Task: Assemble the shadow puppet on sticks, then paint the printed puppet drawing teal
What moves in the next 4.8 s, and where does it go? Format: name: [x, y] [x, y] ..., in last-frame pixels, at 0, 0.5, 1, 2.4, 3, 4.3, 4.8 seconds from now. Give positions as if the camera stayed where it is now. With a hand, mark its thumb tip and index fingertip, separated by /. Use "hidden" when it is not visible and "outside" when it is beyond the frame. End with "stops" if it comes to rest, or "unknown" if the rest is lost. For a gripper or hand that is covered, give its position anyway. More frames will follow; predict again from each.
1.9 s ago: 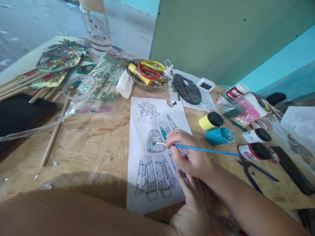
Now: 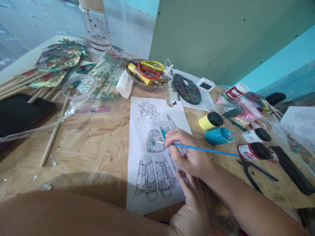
blue paintbrush: [198, 149] [197, 144] [193, 139] [194, 138] [193, 140] [197, 140] [194, 139]
left hand: [197, 201]/[201, 184] [191, 197]/[197, 182] [178, 194]/[191, 177] [194, 201]/[199, 185] [190, 195]/[196, 180] [188, 198]/[199, 179] [186, 193]/[199, 179]
right hand: [172, 147]/[167, 149] [173, 144]/[170, 145] [173, 142]/[169, 143] [173, 142]/[169, 141] [172, 143]/[168, 142] [176, 143]/[172, 144] [173, 142]/[169, 142]

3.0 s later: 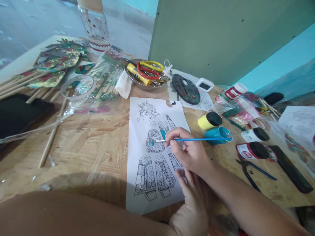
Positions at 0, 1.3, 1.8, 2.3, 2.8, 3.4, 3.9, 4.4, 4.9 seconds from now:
left hand: [189, 194]/[195, 180] [187, 198]/[198, 179] [185, 193]/[198, 178] [186, 192]/[197, 178] [187, 194]/[193, 180] [191, 200]/[199, 179] [189, 200]/[197, 179] [191, 201]/[199, 180] [193, 202]/[199, 181]

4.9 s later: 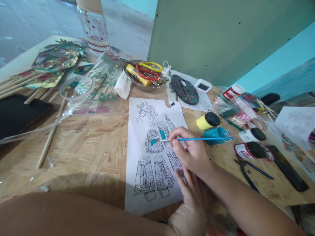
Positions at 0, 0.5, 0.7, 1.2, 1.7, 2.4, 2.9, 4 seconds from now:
left hand: [192, 202]/[198, 181] [191, 202]/[198, 181] [189, 200]/[197, 180] [186, 197]/[195, 180] [185, 193]/[192, 179] [189, 196]/[199, 177] [185, 195]/[197, 180] [189, 201]/[200, 180]
right hand: [174, 141]/[170, 142] [176, 141]/[173, 142] [174, 141]/[171, 141] [176, 142]/[173, 145] [176, 141]/[172, 143] [177, 141]/[174, 145] [177, 141]/[173, 143] [172, 149]/[168, 151]

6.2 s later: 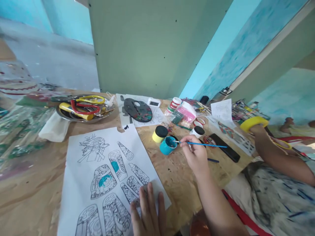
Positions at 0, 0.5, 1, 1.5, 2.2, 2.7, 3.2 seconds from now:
blue paintbrush: [200, 144] [198, 144] [205, 146] [169, 161] [138, 171] [138, 176] [138, 175]
left hand: [158, 208]/[160, 193] [156, 206]/[160, 193] [159, 209]/[160, 193] [164, 213]/[162, 192] [162, 221]/[161, 201] [161, 222]/[160, 203] [160, 225]/[160, 204]
right hand: [183, 143]/[181, 142] [182, 141]/[180, 142] [186, 141]/[185, 141] [145, 165]/[136, 164] [115, 183]/[109, 187] [115, 188]/[108, 192] [114, 188]/[109, 193]

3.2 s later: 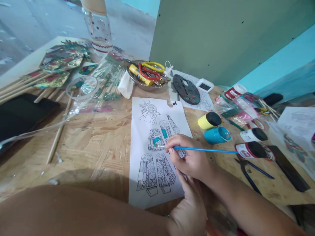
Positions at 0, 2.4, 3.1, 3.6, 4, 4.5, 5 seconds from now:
blue paintbrush: [198, 149] [203, 153] [201, 151] [204, 149] [201, 150] stops
right hand: [170, 150]/[167, 152] [181, 150]/[177, 152] [177, 149]/[170, 148] [178, 149]/[172, 151] [174, 150]/[169, 152] stops

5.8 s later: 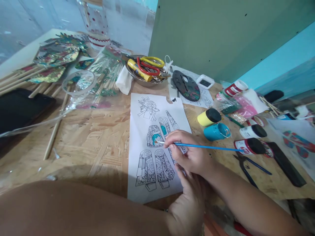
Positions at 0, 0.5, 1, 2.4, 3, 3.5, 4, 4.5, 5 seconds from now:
blue paintbrush: [199, 146] [198, 147] [199, 146] [201, 148] [203, 148] [200, 148] [203, 147] [204, 144] [209, 129]
printed puppet drawing sheet: [158, 146] [158, 146] [158, 146] [158, 146] [158, 146] [158, 146] [158, 146] [158, 146] [169, 134]
left hand: [196, 193]/[197, 174] [194, 190]/[197, 170] [197, 194]/[197, 174] [199, 195]/[197, 177] [196, 197]/[195, 178] [196, 198]/[193, 178] [198, 197]/[195, 177] [194, 192]/[196, 174] [197, 187]/[198, 164]
right hand: [171, 146]/[166, 148] [171, 147]/[166, 150] [171, 147]/[167, 148] [173, 148]/[168, 150] [174, 148]/[170, 150] [173, 150]/[169, 152] [175, 149]/[171, 151] [176, 146]/[173, 148] [186, 129]/[183, 131]

